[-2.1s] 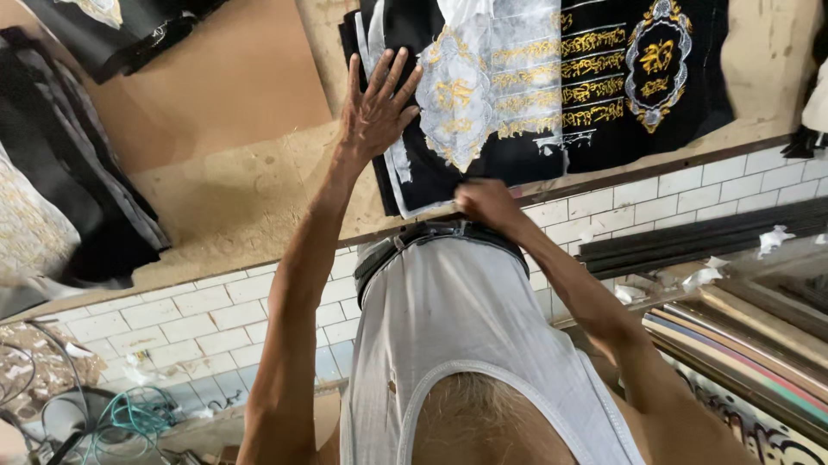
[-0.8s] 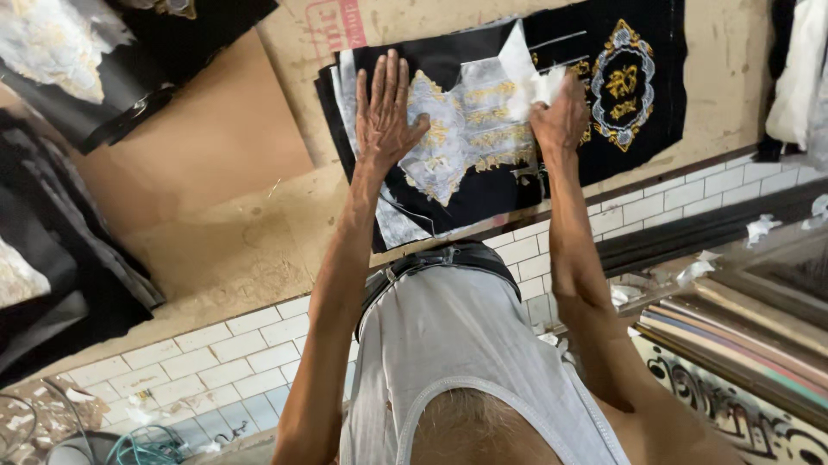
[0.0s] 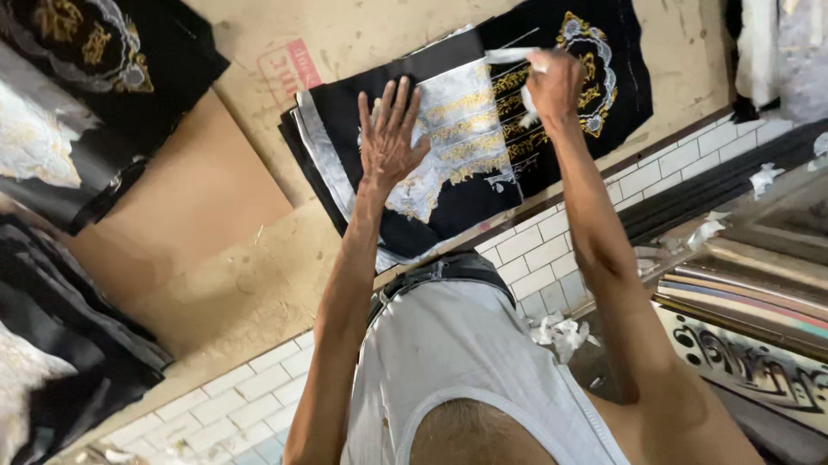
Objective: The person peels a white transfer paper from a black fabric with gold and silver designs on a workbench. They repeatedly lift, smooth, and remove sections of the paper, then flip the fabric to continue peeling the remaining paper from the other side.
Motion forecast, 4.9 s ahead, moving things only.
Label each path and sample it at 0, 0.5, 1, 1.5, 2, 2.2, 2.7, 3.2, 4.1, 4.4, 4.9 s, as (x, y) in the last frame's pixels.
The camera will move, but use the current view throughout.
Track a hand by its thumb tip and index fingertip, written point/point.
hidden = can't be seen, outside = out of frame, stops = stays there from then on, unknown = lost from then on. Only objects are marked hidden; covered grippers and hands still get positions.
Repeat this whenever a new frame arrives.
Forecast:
large torn piece of white paper: (524, 67) (564, 130) (611, 205) (692, 142) (692, 142) (692, 142) (692, 142) hidden hidden hidden hidden
narrow strip of white paper: hidden hidden hidden hidden (328, 171) (328, 171) (327, 163) (373, 213) (391, 248) (525, 253) hidden
left hand: (433, 135)/(421, 78) (430, 149)/(413, 100) (360, 197)/(368, 165) (399, 230)/(361, 183) (366, 160)/(315, 111) (368, 158)/(303, 91) (372, 187)/(322, 96) (367, 166)/(325, 93) (364, 191)/(316, 107) (365, 191)/(329, 141) (397, 183)/(385, 191)

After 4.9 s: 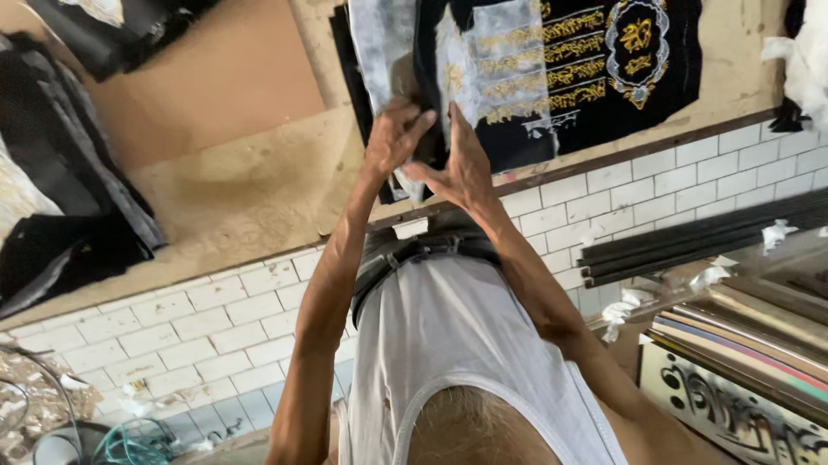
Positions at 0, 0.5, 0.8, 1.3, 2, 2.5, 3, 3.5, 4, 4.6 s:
black fabric panel with gold embroidery: (481, 78) (624, 76) (620, 47) stops
torn piece of white paper: hidden hidden (475, 16) outside (559, 34) (558, 12) outside hidden hidden hidden
crumpled piece of white paper: hidden hidden hidden (398, 6) (398, 6) (398, 6) (398, 6) outside (390, 29) (375, 18)
left hand: (429, 114)/(414, 124) (422, 175)/(412, 112) (417, 170)/(391, 108) (449, 96)/(402, 6) (446, 104)/(403, 17) (454, 101)/(414, 26) (443, 90)/(397, 29) (437, 67)/outside (421, 63)/(404, 64) (396, 53)/(414, 23)
right hand: (417, 163)/(455, 100) (676, 102)/(686, 80) (716, 61)/(737, 40) (413, 15)/(389, 5) (586, 43)/(585, 45) (502, 8)/outside outside (461, 17)/outside (463, 26)/(458, 10) (451, 32)/(441, 21)

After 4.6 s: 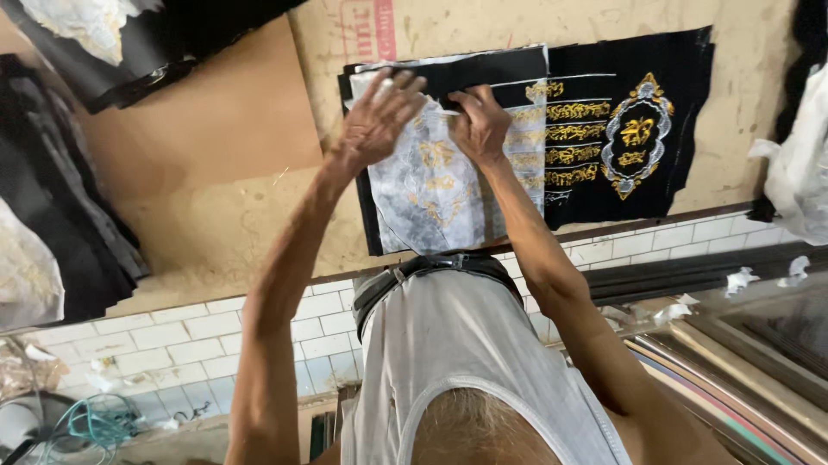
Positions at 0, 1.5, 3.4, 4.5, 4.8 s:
crumpled piece of white paper: (386, 88) (397, 130) (506, 242) (443, 228) (419, 233)
left hand: (403, 112)/(425, 87) (382, 105)/(387, 89) (399, 132)/(392, 93) (418, 186)/(410, 115) (405, 233)/(427, 157)
right hand: (460, 101)/(452, 90) (399, 148)/(390, 130) (476, 223)/(475, 217) (444, 231)/(445, 214) (421, 228)/(424, 220)

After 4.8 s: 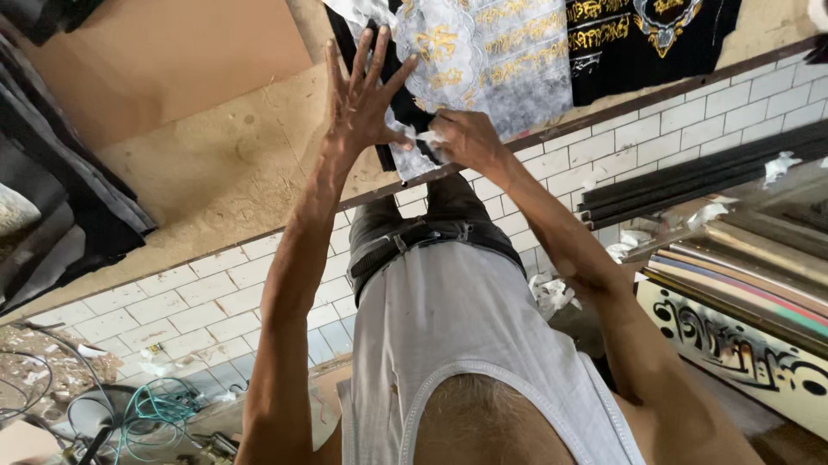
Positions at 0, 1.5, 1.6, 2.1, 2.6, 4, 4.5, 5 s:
torn scrap of white paper: (524, 110) (490, 122) (506, 90) (497, 104) (632, 137) hidden hidden hidden
left hand: (414, 150)/(424, 48) (458, 148)/(452, 84) (460, 154)/(452, 86) (464, 162)/(466, 91) (452, 167)/(459, 96) (432, 118)/(430, 83) (379, 8)/outside (369, 12)/outside
right hand: (430, 143)/(432, 133) (467, 122)/(470, 114) (493, 84)/(496, 89) (465, 114)/(481, 91) (650, 124)/(650, 135) (626, 154)/(625, 140) (390, 2)/outside outside

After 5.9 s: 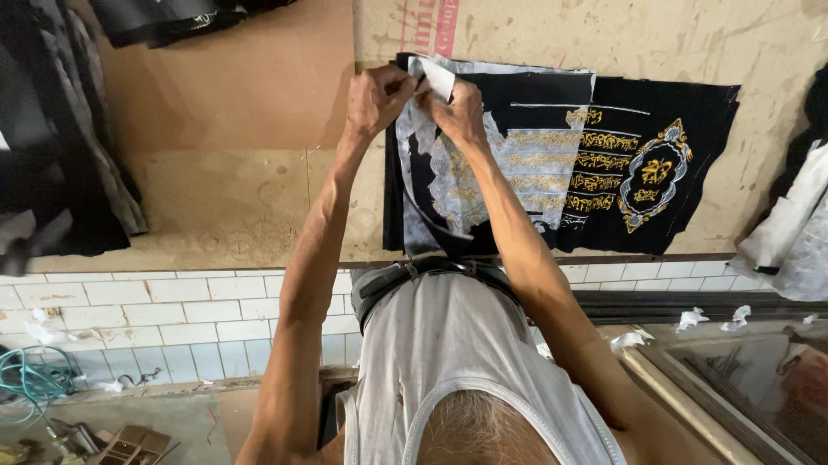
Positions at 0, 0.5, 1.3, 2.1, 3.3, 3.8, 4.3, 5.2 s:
long strip of white paper: (433, 80) (425, 86) (449, 178) (407, 186) (422, 227) (421, 235) (424, 213) (425, 228)
left hand: (422, 71)/(417, 68) (418, 61)/(411, 68) (422, 66)/(410, 51) (404, 66)/(404, 70) (411, 162)/(393, 145) (409, 182)/(396, 180) (399, 190)/(399, 161) (393, 198)/(402, 166)
right hand: (431, 94)/(419, 88) (414, 102)/(414, 94) (439, 182)/(438, 156) (400, 194)/(406, 189) (420, 222)/(421, 214) (424, 247)/(421, 246) (404, 181)/(409, 169) (405, 195)/(413, 177)

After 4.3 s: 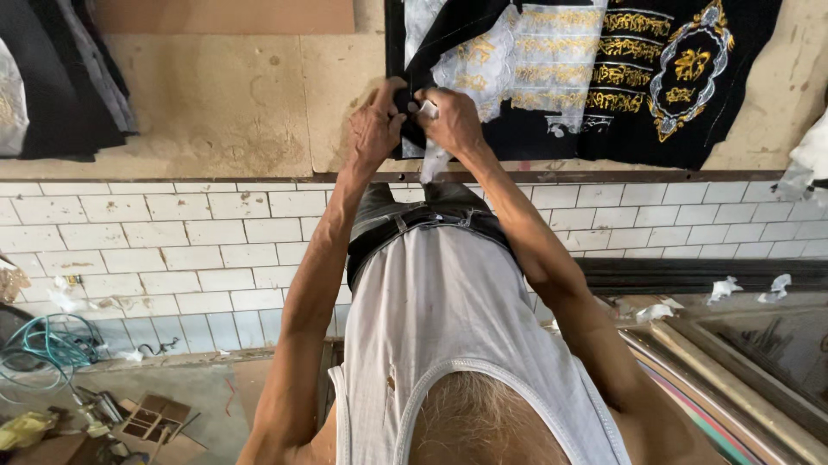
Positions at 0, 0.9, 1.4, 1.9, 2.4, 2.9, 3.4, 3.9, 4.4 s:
black fabric panel with gold embroidery: (507, 71) (508, 71) (511, 69) (509, 66) (508, 66) (548, 69) (664, 67) stops
long strip of white paper: (433, 149) (435, 163) (432, 160) (430, 163) (604, 245) hidden hidden hidden hidden
left hand: (405, 113)/(404, 77) (400, 126)/(408, 87) (404, 124)/(413, 87) (404, 125)/(412, 90) (406, 119)/(407, 87) (462, 139)/(476, 92) (427, 122)/(415, 60) outside (456, 1)/outside
right hand: (411, 108)/(416, 94) (413, 123)/(420, 101) (411, 116)/(413, 107) (422, 103)/(430, 93) (599, 208)/(635, 173) (548, 142)/(560, 123) (695, 146)/(740, 126) outside (503, 3)/(517, 24)

